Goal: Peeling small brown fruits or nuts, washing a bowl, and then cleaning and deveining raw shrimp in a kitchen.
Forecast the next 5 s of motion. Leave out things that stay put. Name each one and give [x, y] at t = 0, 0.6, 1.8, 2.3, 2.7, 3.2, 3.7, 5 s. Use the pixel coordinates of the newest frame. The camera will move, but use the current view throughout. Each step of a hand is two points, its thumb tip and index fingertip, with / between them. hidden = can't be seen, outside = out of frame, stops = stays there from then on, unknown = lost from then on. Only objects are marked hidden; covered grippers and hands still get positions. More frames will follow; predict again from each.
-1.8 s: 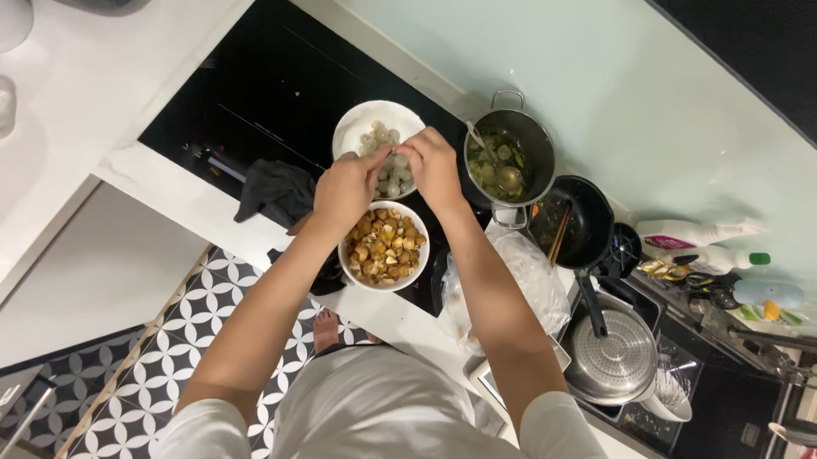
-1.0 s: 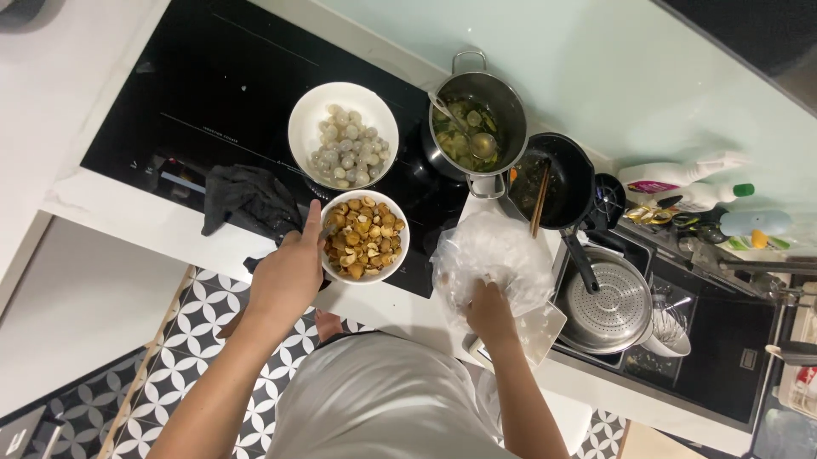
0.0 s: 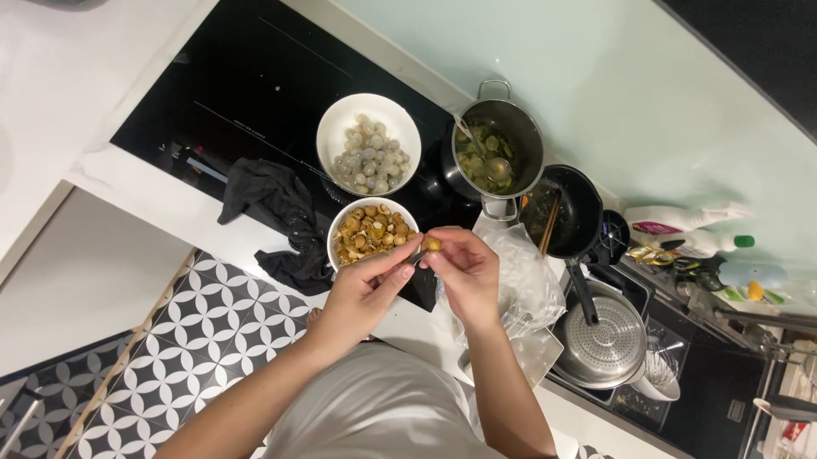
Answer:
small knife with wooden handle: [406, 263] [399, 259] [358, 265] [367, 252] [394, 248] [403, 251] [383, 215] [346, 233]
small round longan fruit: [431, 244] [422, 243] [403, 154] [404, 174] [415, 236] [421, 237] [402, 205] hidden
left hand: [410, 273]/[417, 238] [408, 263]/[418, 240] [361, 267]/[347, 241] [369, 257]/[371, 244] [389, 260]/[403, 224] [398, 264]/[412, 231] [385, 211]/[395, 186] [355, 236]/[362, 220]
right hand: [433, 256]/[434, 233] [415, 252]/[420, 236] [402, 154]/[403, 153] [410, 175]/[409, 168] [430, 233]/[415, 228] [436, 231]/[423, 227] [417, 189]/[411, 199] [462, 245]/[459, 242]

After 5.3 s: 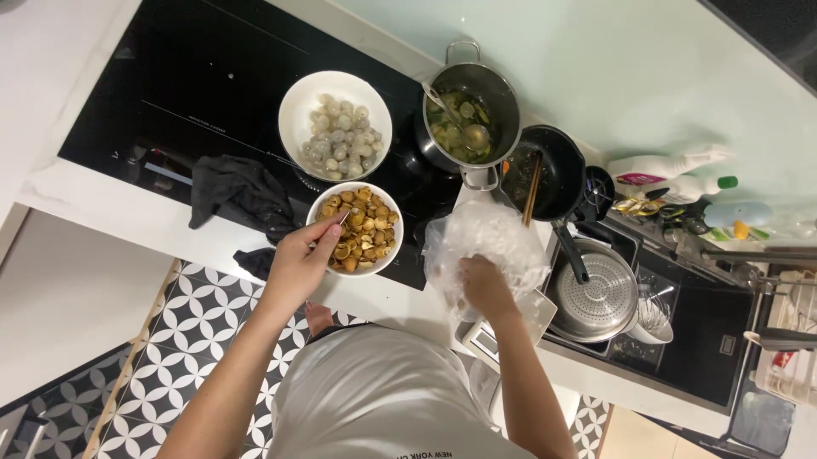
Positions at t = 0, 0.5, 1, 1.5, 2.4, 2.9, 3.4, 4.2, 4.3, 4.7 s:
small knife with wooden handle: [333, 226] [336, 229] [339, 240] [386, 254] [383, 237] [339, 245] [373, 245] [253, 169] [250, 173] [261, 290]
small round longan fruit: hidden hidden [488, 257] [412, 233] [398, 227] [393, 224] [393, 232] [342, 118] [341, 120] hidden
left hand: [339, 231]/[345, 214] [338, 235]/[343, 224] [346, 240]/[352, 226] [382, 266]/[388, 231] [382, 248]/[387, 222] [346, 246]/[348, 225] [373, 257]/[383, 224] [321, 137]/[337, 122] [324, 141]/[338, 125] [343, 248]/[347, 228]
right hand: [468, 280]/[466, 274] [451, 302]/[456, 294] [481, 266]/[491, 248] [423, 237]/[412, 223] [390, 235]/[398, 216] [408, 226]/[396, 209] [403, 227]/[392, 223] [350, 125]/[357, 120] [350, 127]/[354, 121] [482, 269]/[479, 264]

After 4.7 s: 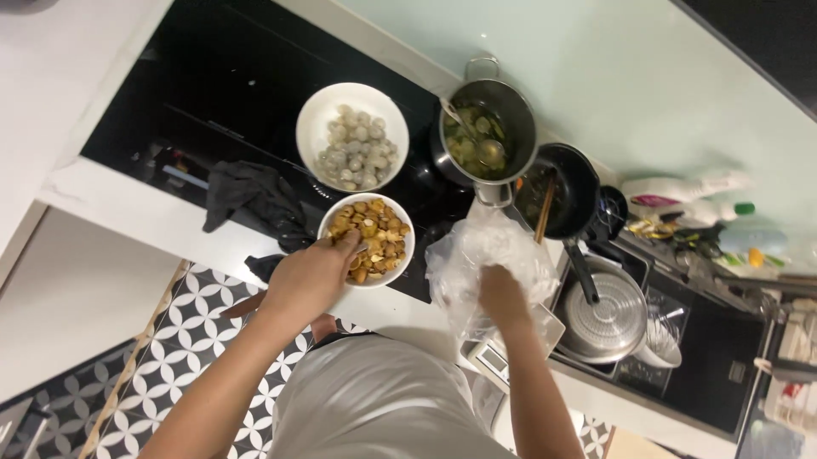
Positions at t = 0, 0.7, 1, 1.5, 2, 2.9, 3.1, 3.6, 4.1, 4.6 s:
small knife with wooden handle: [271, 295] [406, 274] [401, 267] [387, 259] [353, 241] [382, 251] [380, 249] [366, 234] [302, 292] [354, 218]
small round longan fruit: hidden [456, 256] [421, 249] [405, 245] [402, 229] [402, 233] [400, 232] [386, 230] [382, 174] [386, 161]
left hand: [354, 257]/[359, 237] [407, 288]/[417, 253] [401, 282]/[410, 245] [390, 264]/[398, 242] [361, 244]/[365, 224] [386, 259]/[396, 231] [382, 256]/[391, 227] [370, 238]/[383, 214] [351, 266]/[377, 246] [358, 225]/[361, 196]
right hand: [489, 282]/[487, 277] [468, 264]/[464, 241] [421, 263]/[420, 236] [400, 252]/[404, 233] [400, 237]/[404, 218] [415, 229]/[400, 225] [414, 223]/[400, 225] [393, 215]/[389, 233] [390, 178]/[380, 159] [384, 160]/[382, 156]

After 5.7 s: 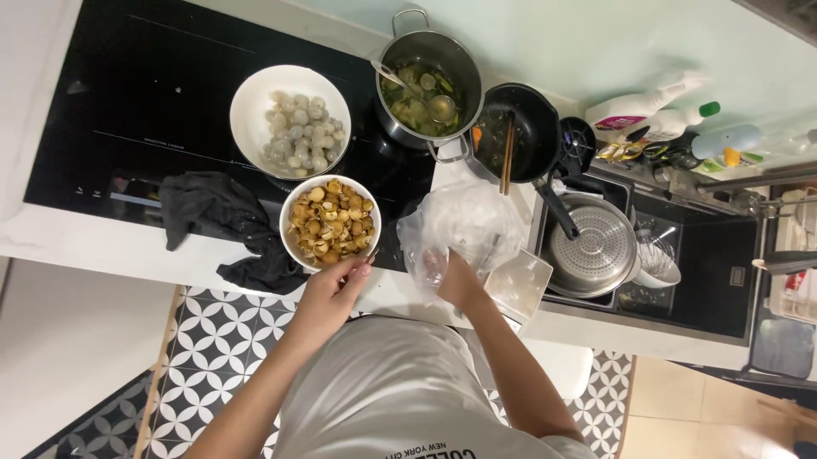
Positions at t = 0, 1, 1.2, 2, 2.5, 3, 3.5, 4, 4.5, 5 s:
small knife with wooden handle: [364, 260] [342, 254] [334, 248] [309, 240] [336, 243] [332, 239] [288, 200] [218, 201] [241, 266] [252, 277]
small round longan fruit: hidden [365, 227] [356, 226] [347, 226] [357, 228] [353, 227] [316, 172] [299, 129] hidden hidden
left hand: [367, 270]/[371, 265] [344, 265]/[350, 226] [334, 257]/[342, 227] [312, 244]/[313, 224] [336, 256]/[338, 221] [338, 245]/[343, 219] [296, 201]/[299, 168] [272, 156]/[287, 125] [292, 215]/[301, 212] [290, 263]/[279, 254]
right hand: [426, 274]/[429, 251] [367, 241]/[362, 214] [357, 239]/[353, 216] [362, 232]/[350, 214] [368, 224]/[354, 221] [360, 212]/[353, 223] [327, 164]/[318, 166] [312, 132]/[306, 130] [323, 175]/[321, 173] [401, 307]/[406, 309]

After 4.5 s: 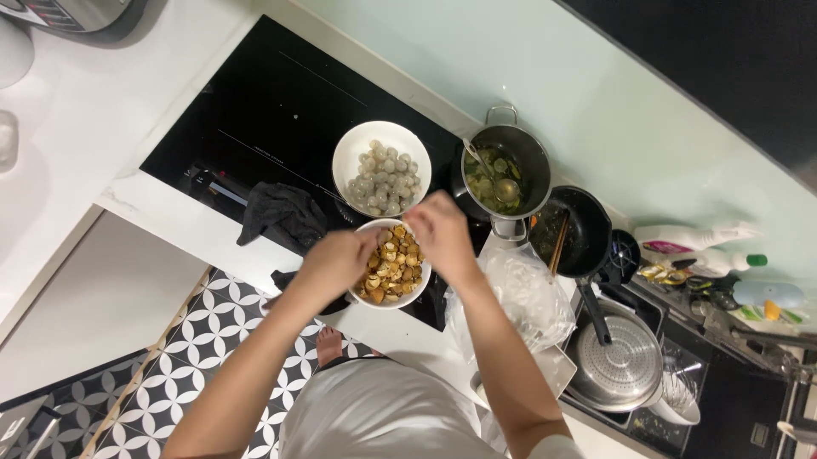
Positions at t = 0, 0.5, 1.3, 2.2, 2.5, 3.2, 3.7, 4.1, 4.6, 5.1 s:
small white bowl: [388, 264] [393, 271] [529, 379] [595, 454] outside outside outside outside [712, 435] [689, 416]
small knife with wooden handle: [319, 274] [319, 286] [448, 387] [515, 420] [528, 429] outside [518, 443] outside outside [657, 430]
left hand: [376, 242]/[382, 242] [354, 283]/[346, 272] [468, 372]/[468, 364] [537, 420]/[534, 425] [548, 438]/[544, 448] outside [523, 455]/[510, 450] outside [684, 433]/[672, 419] [678, 411]/[672, 407]
right hand: [411, 215]/[411, 213] [453, 355]/[457, 358] outside outside outside outside [567, 452]/[570, 446] [722, 438]/[720, 442] [734, 400]/[733, 394] [657, 392]/[659, 393]

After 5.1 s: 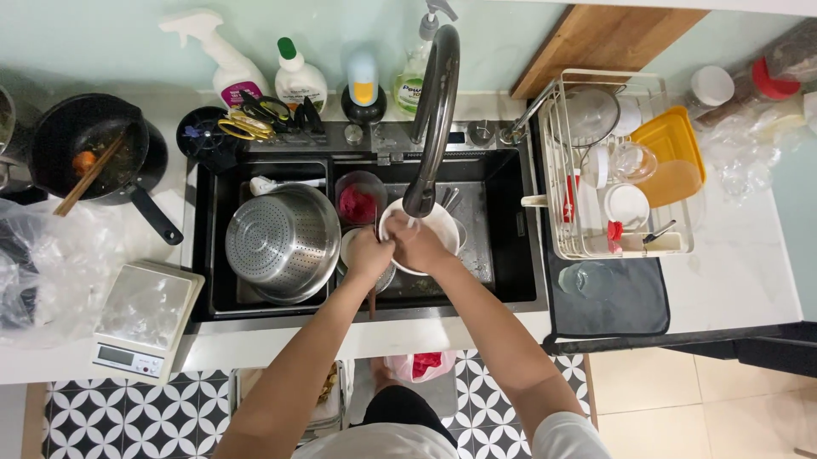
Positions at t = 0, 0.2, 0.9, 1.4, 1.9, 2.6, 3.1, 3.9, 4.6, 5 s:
small white bowl: [419, 236] [412, 239] [410, 229] [368, 182] [404, 230] [439, 242] [509, 309] [524, 336] stops
small knife with wooden handle: [373, 274] [359, 276] [363, 245] [324, 214] [351, 251] [370, 242] [398, 260] [414, 259] [414, 249] [232, 293]
left hand: [390, 240]/[389, 239] [381, 243]/[383, 243] [380, 230]/[375, 224] [361, 192]/[365, 182] [370, 231]/[369, 227] [394, 217]/[382, 210] [408, 232]/[412, 234] [417, 234]/[417, 232] [394, 255]/[394, 262] [238, 301]/[245, 303]
right hand: [401, 229]/[409, 228] [409, 230]/[410, 227] [389, 249]/[384, 222] [405, 261]/[396, 243] [381, 252]/[378, 217] [458, 264]/[455, 243] [525, 319]/[525, 307] [412, 266]/[410, 266] [411, 246]/[403, 245] [418, 232]/[415, 233]

